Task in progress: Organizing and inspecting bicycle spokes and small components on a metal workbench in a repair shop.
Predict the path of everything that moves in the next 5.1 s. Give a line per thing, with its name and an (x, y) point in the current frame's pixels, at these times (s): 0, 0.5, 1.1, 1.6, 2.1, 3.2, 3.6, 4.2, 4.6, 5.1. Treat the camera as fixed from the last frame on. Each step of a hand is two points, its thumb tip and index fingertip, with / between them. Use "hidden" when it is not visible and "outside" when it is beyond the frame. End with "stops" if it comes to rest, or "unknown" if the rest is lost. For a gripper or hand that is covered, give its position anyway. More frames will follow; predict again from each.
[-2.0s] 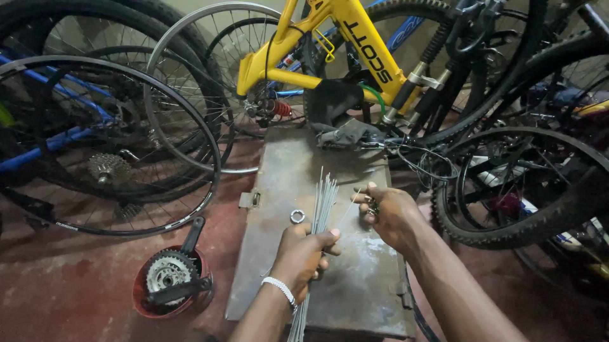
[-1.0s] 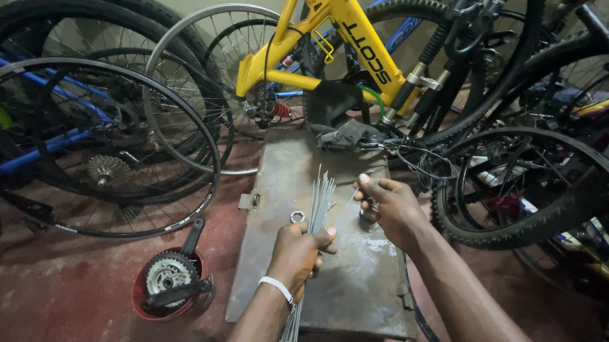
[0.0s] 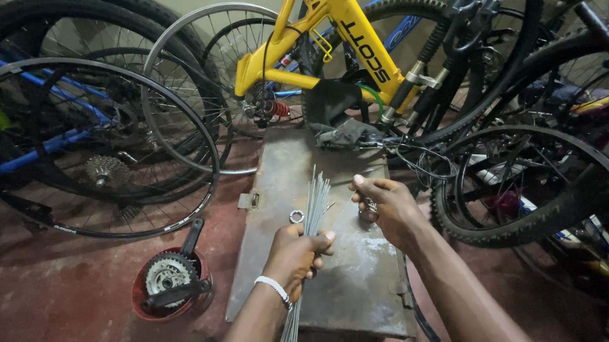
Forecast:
bundle of silver bicycle spokes: (306, 245) (310, 247) (312, 249) (314, 248) (312, 247) (314, 249) (310, 249) (306, 250) (285, 245) (308, 246)
handful of small metal spoke nipples: (371, 205) (369, 206) (366, 211) (366, 211) (365, 203) (371, 209) (366, 209) (362, 210) stops
single silver bicycle spoke: (331, 236) (326, 259) (330, 262) (343, 267) (323, 260) (334, 262) (328, 262) (325, 261) (331, 264) hidden
left hand: (332, 236)/(325, 239) (347, 242)/(334, 240) (351, 247)/(332, 240) (355, 241)/(346, 248) (346, 234)/(335, 234) (342, 227)/(351, 243) (351, 245)/(333, 247) (344, 238)/(330, 238) (312, 231)/(305, 227) (318, 217)/(332, 229)
right hand: (355, 178)/(351, 189) (352, 179)/(354, 190) (344, 185)/(362, 195) (345, 185)/(368, 198) (360, 182)/(349, 186) (350, 181)/(355, 191) (343, 182)/(355, 192) (345, 180)/(342, 193) (351, 199)/(353, 209) (361, 188)/(358, 196)

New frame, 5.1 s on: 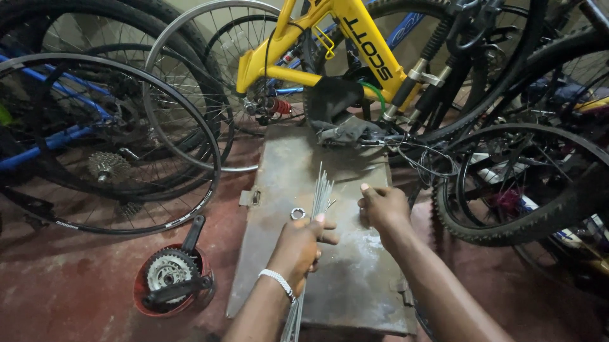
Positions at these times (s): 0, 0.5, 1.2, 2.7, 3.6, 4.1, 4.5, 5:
handful of small metal spoke nipples: (361, 209) (359, 211) (363, 208) (366, 202) (371, 201) (371, 200) (370, 201) (369, 204)
single silver bicycle spoke: hidden hidden (320, 249) (320, 228) (325, 224) (324, 224) (327, 224) (324, 238)
left hand: (320, 214)/(334, 226) (326, 220)/(337, 233) (323, 222)/(321, 230) (326, 222)/(311, 229) (327, 225)/(316, 230) (326, 225)/(314, 232) (326, 225)/(314, 232) (324, 225)/(318, 228)
right hand: (363, 185)/(360, 194) (338, 191)/(343, 195) (345, 189)/(347, 192) (364, 187)/(350, 186) (354, 182)/(348, 178) (356, 182)/(349, 178) (353, 184)/(347, 181) (349, 182)/(357, 185)

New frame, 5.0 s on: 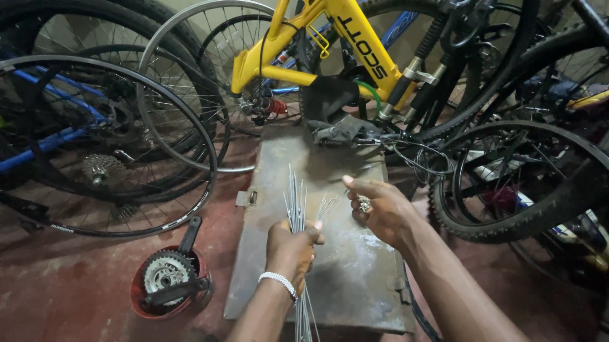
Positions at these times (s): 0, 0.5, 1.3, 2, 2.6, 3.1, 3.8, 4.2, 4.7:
bundle of silver bicycle spokes: (299, 245) (303, 246) (305, 248) (314, 262) (307, 265) (311, 262) (303, 263) (307, 264) (304, 256)
handful of small metal spoke nipples: (364, 203) hidden hidden (371, 197) (380, 200) (383, 200) (384, 204) stops
single silver bicycle spoke: (320, 237) (318, 250) (345, 263) (339, 263) (331, 255) (334, 265) (330, 261) (335, 263) (332, 256)
left hand: (319, 225)/(313, 228) (312, 221)/(316, 231) (344, 229)/(324, 234) (350, 247)/(335, 244) (344, 241)/(339, 247) (353, 252)/(338, 247) (342, 252)/(331, 248) (346, 250)/(337, 252) (341, 258)/(336, 251)
right hand: (343, 181)/(352, 185) (352, 177)/(347, 188) (355, 180)/(349, 192) (367, 179)/(360, 182) (368, 182)/(365, 178) (368, 180)/(373, 181) (368, 184)/(371, 184) stops

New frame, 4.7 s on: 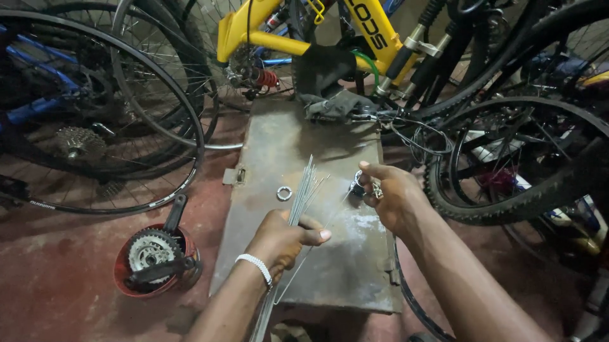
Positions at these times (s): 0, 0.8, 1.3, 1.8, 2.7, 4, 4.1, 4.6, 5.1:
bundle of silver bicycle spokes: (287, 237) (303, 237) (302, 234) (299, 232) (298, 235) (300, 243) (306, 247) (303, 241) (304, 237)
handful of small metal spoke nipples: (376, 188) (353, 204) (358, 195) (364, 193) (364, 194) hidden hidden (363, 186) (369, 192)
single silver bicycle spoke: (318, 237) (320, 220) (321, 209) (323, 211) (321, 210) (323, 257) (329, 263) (327, 260) (322, 257)
left hand: (327, 239)/(322, 232) (327, 211)/(334, 225) (324, 207)/(327, 219) (324, 210)/(322, 220) (322, 212)/(325, 223) (341, 228)/(336, 235) (350, 234)/(335, 239) (349, 234)/(335, 236) (344, 233)/(333, 232)
right hand: (360, 166)/(362, 167) (332, 182)/(334, 187) (343, 179)/(340, 180) (350, 174)/(346, 178) (348, 172)/(343, 179) (351, 165)/(350, 178) (348, 167)/(347, 181) (355, 161)/(347, 177) (356, 161)/(349, 175)

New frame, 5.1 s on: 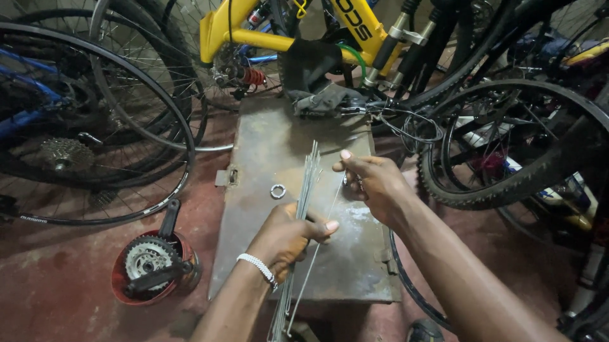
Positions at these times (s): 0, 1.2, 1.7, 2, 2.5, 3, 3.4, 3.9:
handful of small metal spoke nipples: (360, 183) (362, 184) hidden hidden hidden hidden hidden (345, 193)
single silver bicycle spoke: (317, 252) (317, 252) (323, 218) (329, 255) (318, 255) (316, 239) (314, 226) (312, 211)
left hand: (337, 226)/(326, 226) (338, 223)/(328, 223) (336, 210)/(327, 214) (340, 221)/(333, 226) (338, 229)/(328, 223) (328, 220)/(320, 221) (327, 227)/(314, 225) (324, 207)/(318, 212)
right hand: (344, 153)/(339, 168) (342, 160)/(344, 168) (349, 156)/(355, 165) (342, 162)/(349, 169) (337, 161)/(343, 168) (344, 157)/(353, 166) (339, 159)/(347, 170) (325, 174)/(330, 182)

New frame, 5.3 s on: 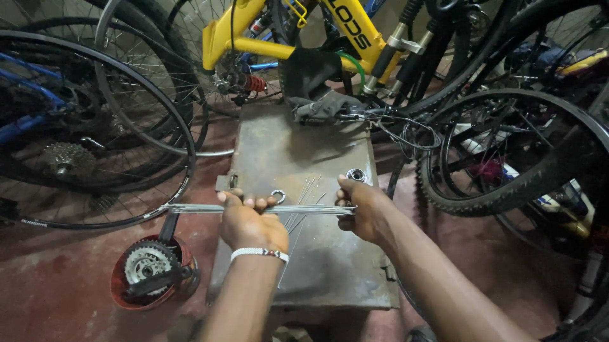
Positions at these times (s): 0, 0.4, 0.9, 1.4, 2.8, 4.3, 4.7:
bundle of silver bicycle spokes: (259, 209) (271, 200) (271, 193) (294, 228) (283, 243) (268, 242) (270, 241)
single silver bicycle spoke: hidden hidden hidden hidden (306, 252) (294, 229) (292, 229)
left hand: (222, 194)/(239, 191) (247, 178)/(264, 181) (262, 169)/(271, 171) (303, 194)/(304, 198) (311, 214)/(299, 217) (297, 229)/(295, 226) (300, 226)/(298, 224)
right hand: (338, 180)/(335, 193) (317, 189)/(325, 200) (323, 196)/(326, 202) (315, 177)/(317, 190) (322, 181)/(320, 182) (331, 172)/(337, 176) (330, 169)/(335, 174)

